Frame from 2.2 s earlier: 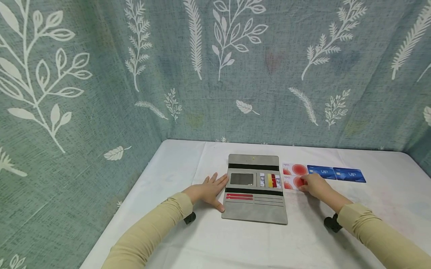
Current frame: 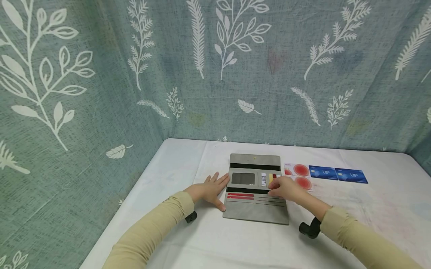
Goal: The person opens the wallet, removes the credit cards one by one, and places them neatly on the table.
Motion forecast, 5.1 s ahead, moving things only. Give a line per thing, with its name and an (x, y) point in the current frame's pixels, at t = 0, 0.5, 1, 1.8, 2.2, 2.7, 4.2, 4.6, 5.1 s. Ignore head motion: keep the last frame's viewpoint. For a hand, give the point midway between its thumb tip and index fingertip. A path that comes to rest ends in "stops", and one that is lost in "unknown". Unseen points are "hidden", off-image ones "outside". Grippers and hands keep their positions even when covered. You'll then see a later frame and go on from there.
red VIP card: (240, 197) (240, 197) (240, 197) (240, 197) (240, 196) (240, 194) (242, 187) (247, 184) (259, 182)
right hand: (260, 192) (246, 197) (240, 198) (239, 198) (240, 196) (239, 190) (243, 184) (247, 179) (260, 177)

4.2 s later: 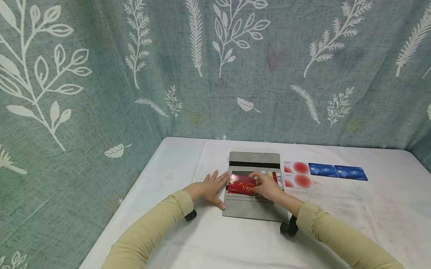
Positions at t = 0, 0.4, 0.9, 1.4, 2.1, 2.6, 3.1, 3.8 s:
red VIP card: (242, 185) (246, 183) (258, 181) (273, 178) (298, 177) (313, 177) (323, 179) (328, 182)
right hand: (242, 183) (246, 178) (259, 176) (275, 174) (299, 173) (316, 174) (326, 175) (333, 177)

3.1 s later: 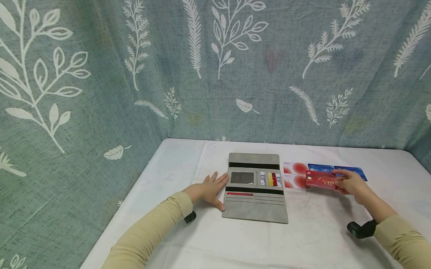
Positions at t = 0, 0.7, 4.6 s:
right hand: (325, 177) (332, 178) (313, 182)

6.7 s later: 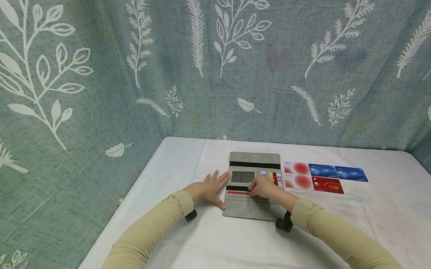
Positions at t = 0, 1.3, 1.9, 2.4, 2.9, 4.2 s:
red VIP card: (240, 193) (240, 190) (242, 185) (241, 185) (241, 185) (263, 180)
right hand: (241, 192) (240, 189) (241, 180) (241, 183) (242, 183) (265, 174)

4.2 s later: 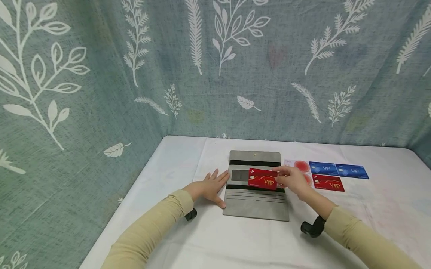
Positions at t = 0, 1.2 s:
red VIP card: (263, 179) (308, 180)
right hand: (265, 173) (310, 172)

